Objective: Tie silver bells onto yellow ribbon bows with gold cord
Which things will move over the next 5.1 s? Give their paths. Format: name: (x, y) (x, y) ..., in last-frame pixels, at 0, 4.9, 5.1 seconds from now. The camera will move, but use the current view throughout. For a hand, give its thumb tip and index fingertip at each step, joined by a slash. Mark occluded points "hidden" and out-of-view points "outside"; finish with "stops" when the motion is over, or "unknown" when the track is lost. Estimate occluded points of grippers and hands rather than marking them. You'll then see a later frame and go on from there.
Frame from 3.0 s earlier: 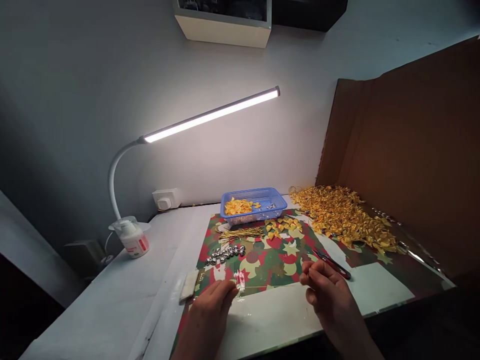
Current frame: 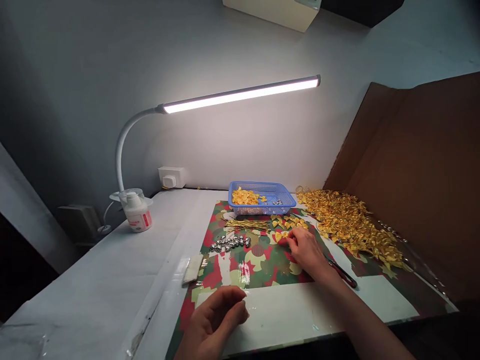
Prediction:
yellow ribbon bow: (283, 241) (259, 302) (257, 304)
needle with thin thread: hidden (284, 325) (272, 320)
left hand: (249, 297)/(246, 300) (251, 296)/(259, 304) (245, 285)/(248, 293)
right hand: (287, 236)/(289, 242) (312, 293)/(304, 305) (295, 284)/(289, 294)

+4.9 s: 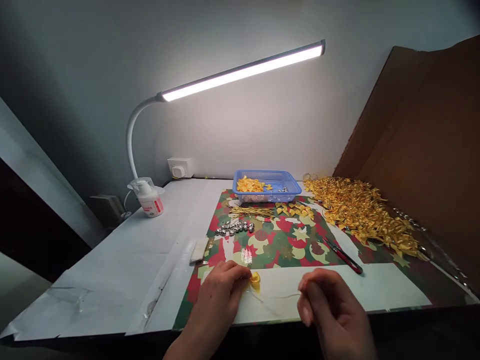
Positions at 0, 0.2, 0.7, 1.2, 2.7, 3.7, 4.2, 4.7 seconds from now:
yellow ribbon bow: (254, 281) (250, 283) (255, 278) (255, 278) (255, 278) (255, 278) (255, 278) (261, 274)
small silver bell: hidden hidden hidden (236, 240) (259, 296) (250, 286) (257, 291) (257, 291)
needle with thin thread: (277, 302) (268, 297) (266, 298) (268, 297) (265, 313) (271, 304) (275, 298) (273, 305)
left hand: (249, 275)/(257, 283) (243, 266)/(247, 273) (222, 231)/(221, 231) (238, 240)/(235, 238) (261, 301)/(269, 285) (252, 286)/(251, 289) (252, 288)/(253, 268) (255, 276)/(254, 281)
right hand: (304, 275)/(297, 286) (290, 266)/(285, 275) (284, 271)/(278, 281) (281, 274)/(276, 286) (269, 300)/(259, 301) unknown

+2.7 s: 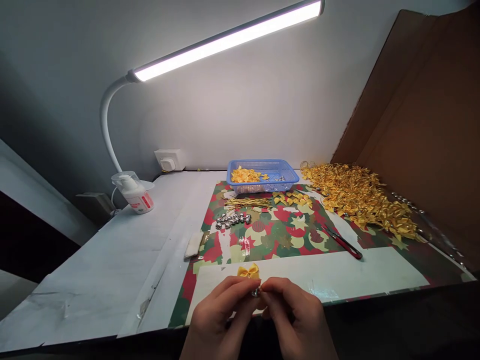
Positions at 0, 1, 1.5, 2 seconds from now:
small silver bell: (256, 292) (247, 280) (255, 285) (255, 285)
needle with thin thread: (263, 308) (269, 300) (273, 295) (271, 301)
left hand: (259, 296)/(266, 279) (249, 280)/(248, 283) (249, 282)/(249, 262) (251, 269)/(251, 275)

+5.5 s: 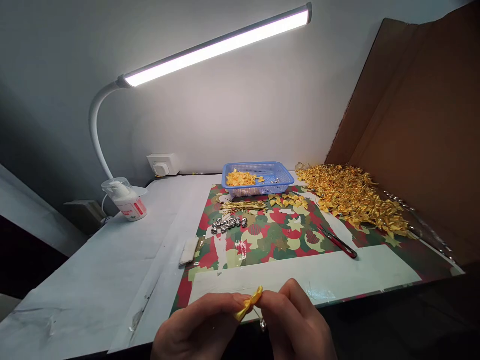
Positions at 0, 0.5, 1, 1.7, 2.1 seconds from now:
yellow ribbon bow: hidden hidden (256, 288) (254, 298) (250, 319)
small silver bell: hidden hidden (251, 333) (256, 333) (260, 334)
needle with thin thread: hidden hidden (252, 316) (250, 280) (260, 267)

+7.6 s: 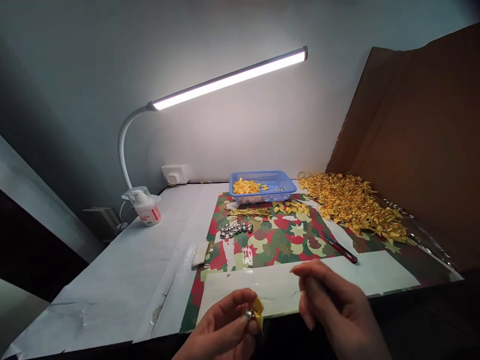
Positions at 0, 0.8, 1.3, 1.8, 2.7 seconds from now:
yellow ribbon bow: hidden hidden hidden (264, 294) (261, 277)
needle with thin thread: (283, 308) (270, 299) (292, 292) hidden hidden
right hand: (303, 274)/(288, 272) (267, 242)/(249, 237) (296, 272)/(281, 266) (278, 287)/(279, 299) (281, 261)/(276, 271)

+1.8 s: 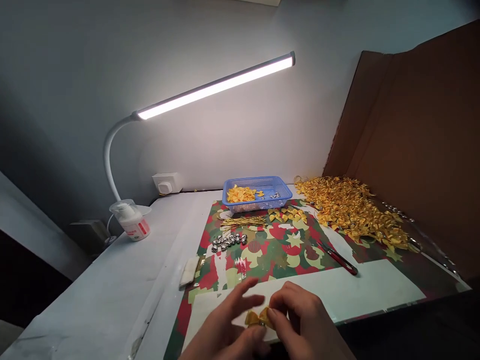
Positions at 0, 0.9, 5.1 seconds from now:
yellow ribbon bow: (259, 319) (259, 301) (259, 301)
left hand: (257, 310)/(252, 276) (252, 223)/(248, 225) unknown
right hand: (273, 311)/(274, 324) (277, 278)/(272, 289) outside

